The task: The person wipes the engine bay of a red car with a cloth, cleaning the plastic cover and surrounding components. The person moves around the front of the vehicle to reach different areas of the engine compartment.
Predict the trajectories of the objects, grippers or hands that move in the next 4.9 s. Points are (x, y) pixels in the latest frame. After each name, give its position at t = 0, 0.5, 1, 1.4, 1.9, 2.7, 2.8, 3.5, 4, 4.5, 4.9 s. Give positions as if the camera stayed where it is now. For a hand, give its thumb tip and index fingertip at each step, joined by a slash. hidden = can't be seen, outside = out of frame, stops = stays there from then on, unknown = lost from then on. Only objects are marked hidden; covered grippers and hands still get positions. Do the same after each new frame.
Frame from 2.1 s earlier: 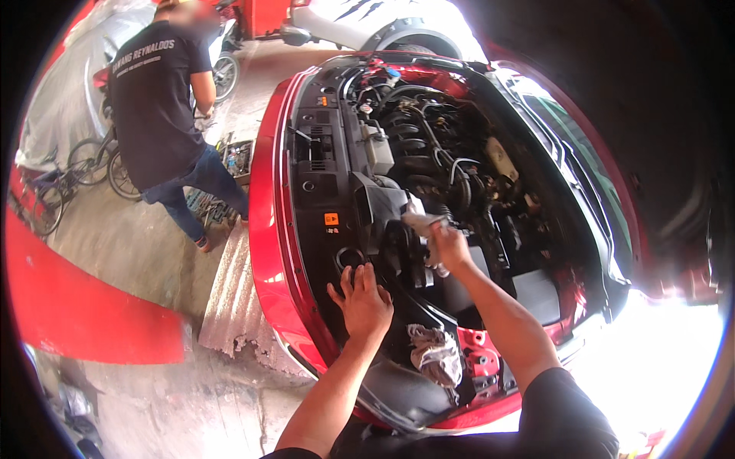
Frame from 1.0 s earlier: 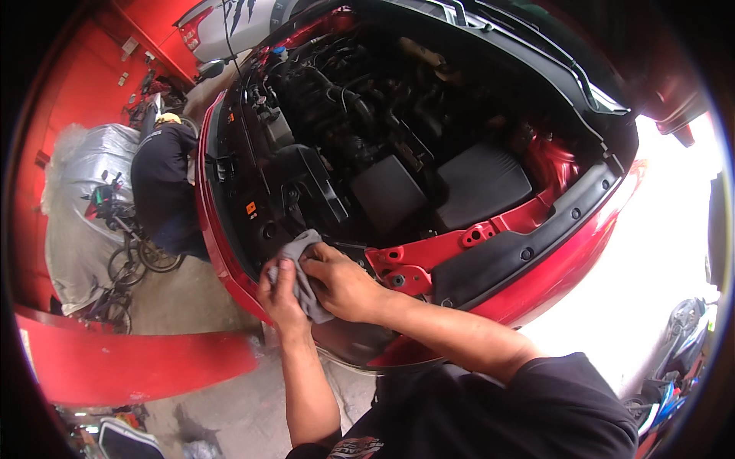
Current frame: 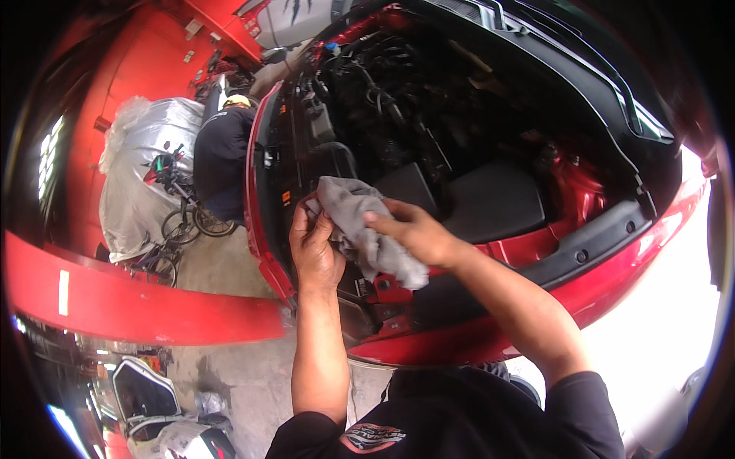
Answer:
grey wiping cloth: (354, 216) (347, 181) (412, 197) (399, 174) (389, 183) (326, 256) (302, 309) (258, 359) (285, 360) (284, 369) (375, 207)
light grey crumpled rag: hidden (387, 269) hidden hidden hidden (447, 181) (428, 197) (308, 273) stops
left hand: (317, 213)/(312, 192) (352, 188)/(343, 177) (407, 197)/(408, 181) (408, 199)/(410, 178) (411, 192)/(409, 175) (323, 263)/(315, 242) (297, 317)/(288, 294) (265, 368)/(253, 357) (286, 360)/(281, 352) (263, 376)/(260, 368) (314, 380)/(306, 368)
right hand: (368, 211)/(364, 215) (373, 231)/(383, 209) (359, 254)/(366, 238) (370, 247)/(382, 242) (374, 228)/(391, 224) (445, 169)/(446, 157) (420, 186)/(420, 176) (300, 320)/(305, 300) (277, 360)/(283, 349) (294, 348)/(286, 350) (377, 224)/(377, 210)

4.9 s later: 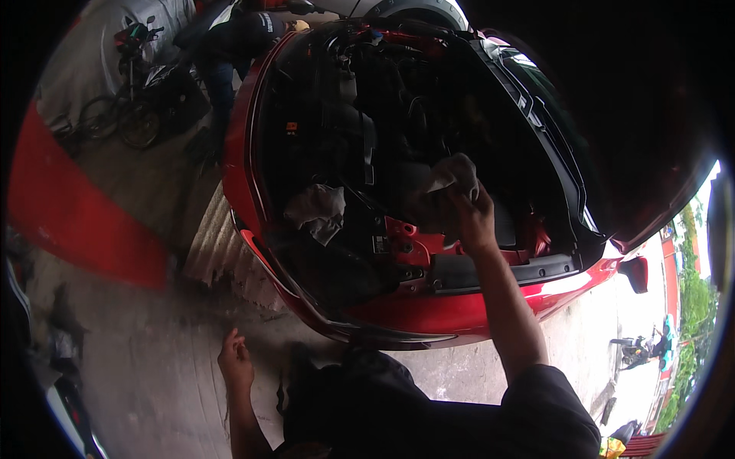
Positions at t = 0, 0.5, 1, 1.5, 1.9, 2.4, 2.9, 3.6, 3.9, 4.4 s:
grey wiping cloth: (451, 180) (404, 177) (402, 168) (412, 185) (412, 172) (409, 148) (402, 201) (413, 174) (419, 188) (407, 162)
left hand: (243, 347)/(236, 330) (301, 454)/(296, 450) (295, 435)/(290, 429) (260, 415)/(260, 411) (228, 396)/(229, 392) (229, 401)/(231, 398) (230, 375)/(232, 372) (263, 283)/(258, 271) (394, 178)/(396, 172) (403, 173)/(407, 161)
right hand: (449, 194)/(446, 183) (398, 195)/(393, 178) (391, 202)/(386, 192) (416, 216)/(411, 209) (402, 187)/(400, 177) (406, 172)/(406, 166) (415, 212)/(405, 202) (422, 181)/(425, 165) (440, 231)/(443, 199) (515, 221)/(515, 216)

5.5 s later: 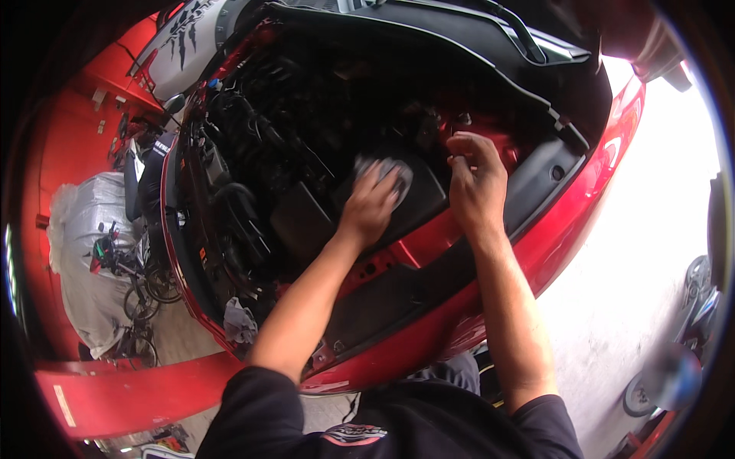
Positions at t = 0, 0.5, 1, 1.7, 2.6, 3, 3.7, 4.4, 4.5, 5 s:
grey wiping cloth: (388, 176) (365, 180) (361, 192) hidden (344, 153) (343, 398) hidden hidden hidden hidden
dark green bucket with yellow-rimmed container inside: hidden hidden (481, 386) (481, 386) (481, 386) (481, 386) (481, 386) (472, 397) (474, 402) (489, 384)
left hand: (391, 194)/(393, 170) (370, 189)/(370, 171) (363, 202)/(367, 181) (333, 233)/(337, 208) (336, 143)/(334, 118) (403, 421)/(422, 420) (429, 333)/(433, 325) (486, 364)/(496, 345) (490, 367)/(492, 356) (504, 346)/(505, 334)
right hand: (460, 157)/(453, 141) (459, 166)/(452, 151) (441, 164)/(439, 154) (377, 141)/(384, 125) (420, 419)/(429, 415) outside (437, 446)/(437, 446) (451, 439)/(439, 450) (451, 444)/(440, 452) (470, 434)/(461, 433)

